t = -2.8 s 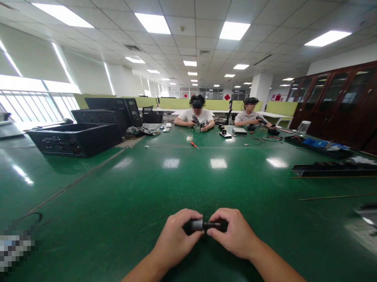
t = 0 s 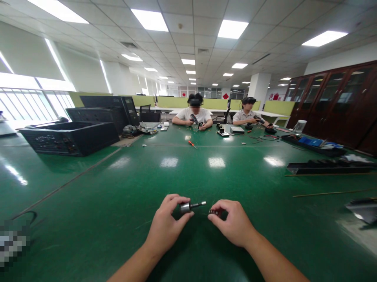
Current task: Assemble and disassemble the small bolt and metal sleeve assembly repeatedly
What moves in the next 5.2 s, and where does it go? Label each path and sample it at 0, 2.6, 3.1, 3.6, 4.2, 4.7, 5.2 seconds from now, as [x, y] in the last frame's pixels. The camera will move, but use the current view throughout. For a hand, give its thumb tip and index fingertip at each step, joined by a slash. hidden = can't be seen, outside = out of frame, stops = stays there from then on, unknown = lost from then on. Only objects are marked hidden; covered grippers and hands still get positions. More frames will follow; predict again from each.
metal sleeve with black shaft: [187, 208] hidden hidden hidden [191, 221] [193, 225] [194, 226]
small dark bolt piece: [215, 211] hidden hidden hidden hidden [211, 226] [209, 227]
right hand: [210, 216]/[211, 217] [198, 226]/[193, 235] [197, 229]/[193, 236] [202, 227]/[201, 200] [214, 229]/[202, 207] [210, 233]/[200, 218] [206, 233]/[200, 227]

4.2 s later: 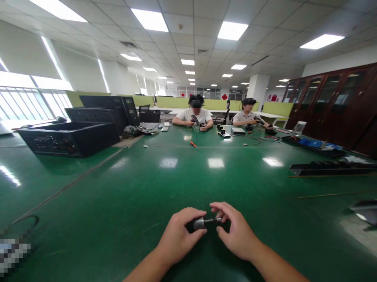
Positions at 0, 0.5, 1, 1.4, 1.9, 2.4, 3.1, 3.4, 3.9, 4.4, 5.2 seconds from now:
left hand: [203, 231]/[208, 216] [203, 237]/[206, 223] [204, 236]/[208, 225] [204, 234]/[208, 224] [204, 235]/[208, 224] [204, 234]/[208, 224] [204, 233]/[207, 223] stops
right hand: [223, 231]/[211, 208] [219, 235]/[209, 220] [215, 235]/[209, 229] [213, 233]/[208, 228] [214, 232]/[209, 229] [215, 231]/[210, 229] [215, 231]/[211, 229] stops

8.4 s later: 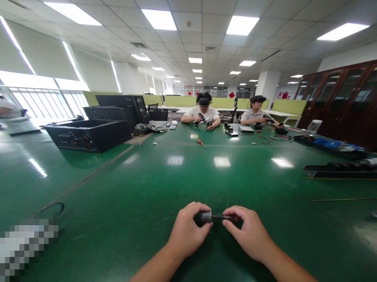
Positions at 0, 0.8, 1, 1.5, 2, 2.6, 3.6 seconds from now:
right hand: [226, 222]/[223, 222] [225, 221]/[222, 221] [226, 222]/[223, 222] [226, 220]/[223, 220] [227, 219]/[223, 219] [228, 219]/[224, 218] [228, 205]/[233, 224]

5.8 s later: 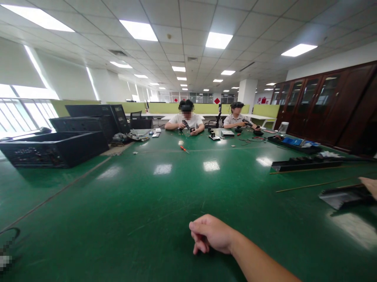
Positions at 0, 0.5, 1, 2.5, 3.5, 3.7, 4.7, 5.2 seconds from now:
metal sleeve with black shaft: hidden hidden [134, 236] [186, 229] [185, 229] stops
right hand: [189, 223]/[196, 240] [189, 225]/[196, 242] [192, 230]/[197, 226] [196, 231]/[193, 230] [197, 230]/[194, 230] [197, 230]/[195, 231] [197, 229]/[195, 230] [194, 230]/[196, 229]

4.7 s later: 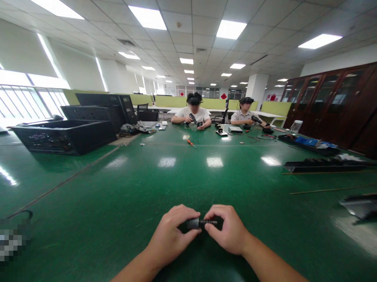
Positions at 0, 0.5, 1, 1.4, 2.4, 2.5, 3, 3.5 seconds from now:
left hand: [197, 229]/[201, 219] [198, 228]/[201, 218] [196, 227]/[199, 217] [195, 227]/[198, 216] [193, 224]/[197, 214] stops
right hand: [207, 226]/[205, 227] [204, 227]/[206, 226] [204, 225]/[206, 225] [205, 226]/[206, 224] [206, 223]/[207, 222] stops

